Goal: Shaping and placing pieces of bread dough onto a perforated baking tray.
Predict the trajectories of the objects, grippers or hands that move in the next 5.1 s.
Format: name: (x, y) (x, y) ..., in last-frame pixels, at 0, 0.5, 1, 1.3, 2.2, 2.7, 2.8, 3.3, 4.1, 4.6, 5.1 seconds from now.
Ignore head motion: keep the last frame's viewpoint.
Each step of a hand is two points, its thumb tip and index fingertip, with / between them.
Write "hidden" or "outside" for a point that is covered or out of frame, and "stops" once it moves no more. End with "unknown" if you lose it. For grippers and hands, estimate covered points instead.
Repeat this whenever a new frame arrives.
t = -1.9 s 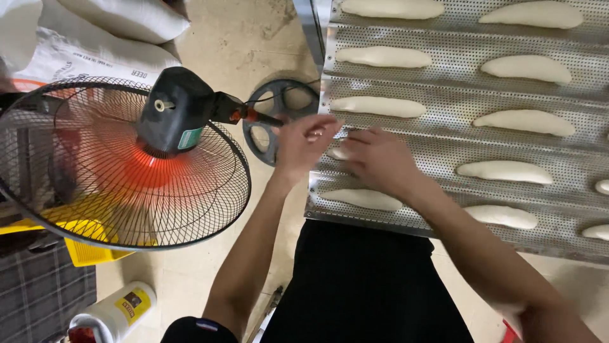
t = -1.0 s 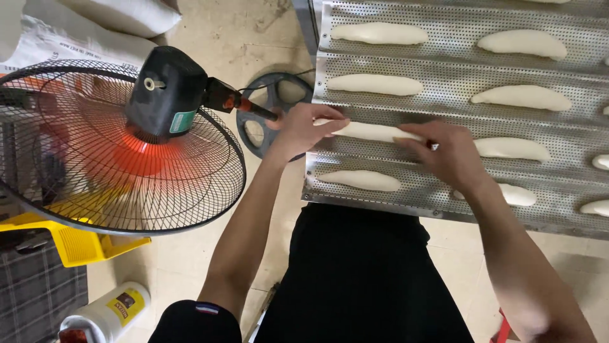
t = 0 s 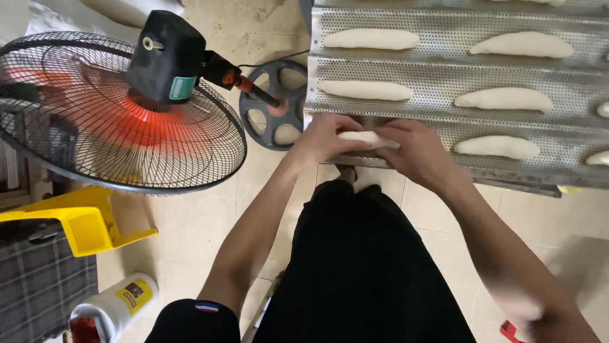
dough piece: (366, 140) (375, 137) (360, 142) (358, 137) (405, 48) stops
dough piece: (521, 45) (521, 45) (521, 45) (521, 45) (521, 45) (521, 45) (521, 45) (521, 45) (521, 45) (521, 45) (491, 3)
left hand: (365, 146)/(362, 134) (356, 132)/(356, 128) (316, 144)/(329, 133) (314, 146)/(321, 131) outside outside outside outside outside outside outside
right hand: (378, 152)/(377, 130) (399, 149)/(400, 134) (395, 156)/(393, 136) (400, 156)/(397, 134) outside outside outside outside outside outside outside

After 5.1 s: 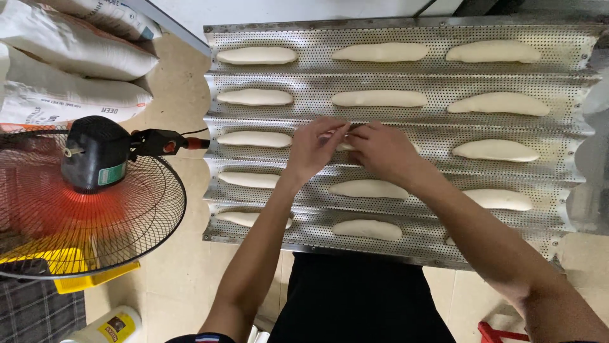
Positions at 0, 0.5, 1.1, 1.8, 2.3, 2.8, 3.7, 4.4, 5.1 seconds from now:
dough piece: (350, 146) (367, 142) (374, 142) (364, 127) stops
dough piece: (369, 189) (369, 189) (369, 189) (364, 176) (373, 173) (365, 175) stops
dough piece: (367, 230) (367, 230) (367, 230) (367, 230) (367, 230) (367, 230) (348, 215) (342, 229) (375, 203)
dough piece: (493, 52) (493, 52) (493, 52) (493, 52) hidden hidden hidden hidden (497, 26)
left hand: (346, 129)/(349, 120) (369, 146)/(365, 136) (346, 139)/(332, 139) (355, 171)/(354, 172) (352, 173)/(357, 165) (314, 194)/(306, 186) (333, 224)/(340, 206) (308, 227)/(306, 215) (472, 5)/(460, 16)
right hand: (349, 160)/(345, 143) (382, 156)/(380, 133) (401, 152)/(408, 133) (375, 198)/(373, 171) (391, 189)/(389, 167) (384, 219)/(387, 202) (367, 239)/(363, 214) (383, 234)/(381, 220) (485, 46)/(479, 22)

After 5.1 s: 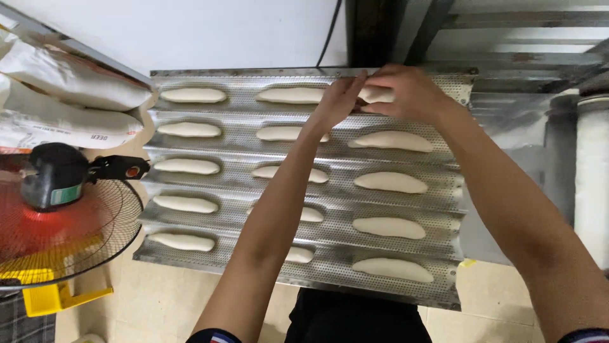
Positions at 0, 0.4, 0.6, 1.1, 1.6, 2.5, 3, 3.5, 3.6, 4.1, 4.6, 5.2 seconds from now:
dough piece: (378, 94) (399, 77) (408, 90) (420, 89) (407, 86) (407, 86) (407, 86) (407, 86) (407, 86) (407, 86) (407, 86) hidden
dough piece: (391, 141) (391, 141) (391, 141) (391, 141) (386, 128) (415, 123) (403, 130) stops
dough piece: (390, 182) (390, 182) (390, 182) (390, 182) (390, 182) (390, 182) (379, 170) (408, 164) (405, 167) (399, 168) stops
dough piece: (388, 227) (388, 227) (388, 227) (388, 227) (388, 227) (388, 227) (388, 227) (388, 227) (388, 227) (388, 227) (377, 212) (388, 206)
left hand: (362, 77)/(362, 83) (380, 65)/(378, 58) (382, 77)/(382, 76) (380, 83)/(378, 85) (375, 110)/(373, 128) (385, 120)/(369, 123) (377, 158)/(375, 161) (387, 156)/(392, 151) (384, 161)/(389, 152) (363, 168)/(362, 162) (368, 197)/(372, 204) (370, 205)/(376, 196)
right hand: (374, 108)/(368, 90) (412, 91)/(410, 72) (424, 93)/(423, 79) (444, 100)/(452, 83) (383, 139)/(379, 119) (451, 135)/(453, 114) (378, 179)/(375, 169) (429, 176)/(426, 153) (431, 178)/(431, 162) (432, 179)/(434, 164) (365, 229)/(362, 203) (417, 215)/(415, 199)

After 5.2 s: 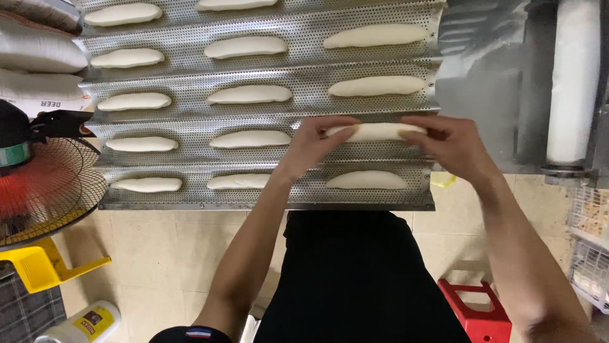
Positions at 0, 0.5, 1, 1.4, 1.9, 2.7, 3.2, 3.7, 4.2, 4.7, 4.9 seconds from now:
dough piece: (377, 131) (376, 141) (377, 157) (377, 157) (377, 157) hidden hidden hidden hidden hidden hidden
dough piece: (367, 180) (367, 180) (358, 185) (373, 177) (379, 174) hidden hidden hidden hidden hidden hidden
perforated metal baking tray: hidden hidden hidden hidden hidden hidden hidden outside outside (249, 292) (275, 241)
dough piece: hidden hidden hidden hidden hidden hidden hidden hidden hidden outside (27, 262)
dough piece: hidden hidden hidden hidden hidden hidden hidden hidden outside (78, 320) (94, 232)
dough piece: hidden hidden hidden hidden hidden hidden hidden hidden outside (111, 333) (116, 251)
dough piece: hidden hidden hidden hidden hidden hidden hidden hidden outside outside (138, 278)
dough piece: hidden hidden hidden hidden hidden hidden hidden hidden outside outside (154, 311)
dough piece: hidden hidden hidden hidden hidden hidden hidden hidden outside (181, 203) (233, 130)
left hand: (357, 131)/(362, 121) (337, 143)/(333, 137) (350, 181)/(350, 172) (372, 193)/(366, 173) (351, 180)/(342, 172) (343, 299)/(348, 299) unknown
right hand: (408, 137)/(405, 121) (416, 142)/(418, 133) (355, 200)/(348, 187) (391, 196)/(389, 174) (416, 191)/(417, 171) (181, 317)/(171, 309) outside outside outside/(228, 342) (418, 296)/(426, 264) (489, 243)/(508, 225)

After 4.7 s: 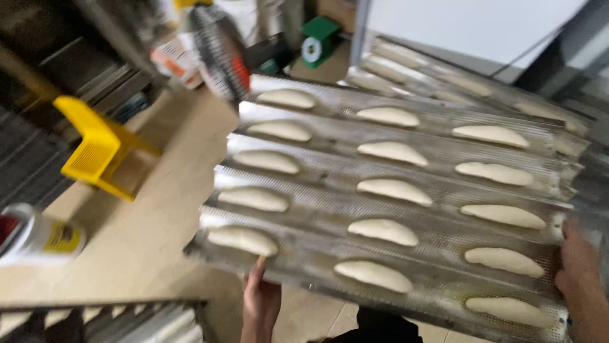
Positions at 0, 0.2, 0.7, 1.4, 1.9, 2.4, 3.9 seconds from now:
perforated metal baking tray: (390, 195) (435, 171) (458, 160) (429, 132) stops
dough piece: (286, 98) (369, 59) (408, 49) (382, 55) (398, 69) (397, 67) (397, 61)
dough piece: (279, 130) (351, 88) (383, 79) (383, 88) (383, 88) (383, 88) (385, 75)
dough piece: (266, 161) (332, 112) (362, 102) (367, 107) stops
dough piece: (253, 198) (315, 141) (343, 126) (353, 129) stops
dough piece: (243, 240) (302, 170) (333, 147) (343, 131) stops
dough piece: (388, 116) (453, 99) (471, 96) (469, 105) stops
left hand: (260, 261)/(267, 246) (318, 186)/(322, 178) (348, 151)/(346, 168) (377, 46)/(374, 52) (396, 65)/(393, 67) (384, 55)/(383, 60) (373, 73)/(373, 81)
right hand: (569, 219)/(559, 226) outside outside/(607, 217) (383, 62)/(383, 52) (399, 75)/(404, 66) (411, 75)/(415, 72) (404, 94)/(408, 93)

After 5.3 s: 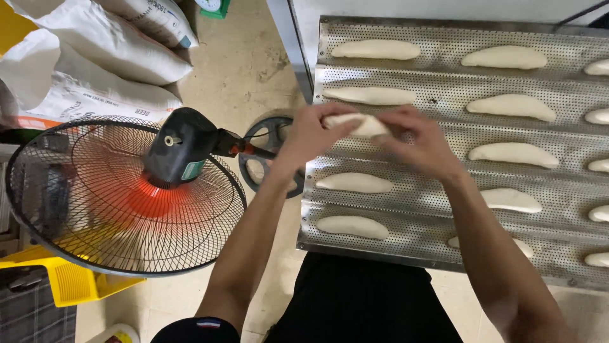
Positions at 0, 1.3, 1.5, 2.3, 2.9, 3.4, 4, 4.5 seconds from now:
dough piece: (356, 125) (367, 145) stops
dough piece: (354, 182) (353, 181) (346, 175) (361, 176) (370, 178) stops
dough piece: (352, 226) (352, 226) (352, 226) (352, 226) (354, 211) (361, 203) (346, 205) (346, 205)
dough piece: (504, 57) (504, 57) (504, 57) hidden hidden hidden hidden (469, 16)
left hand: (359, 126)/(357, 113) (349, 176)/(346, 170) (347, 176)/(344, 162) (330, 175)/(325, 163) (353, 215)/(349, 201) (338, 203)/(343, 191) (320, 198)/(311, 183) outside
right hand: (376, 144)/(375, 123) (356, 203)/(355, 173) (367, 193)/(365, 169) (383, 199)/(388, 182) (368, 232)/(365, 209) (392, 227)/(390, 207) (421, 219)/(417, 201) (488, 19)/outside

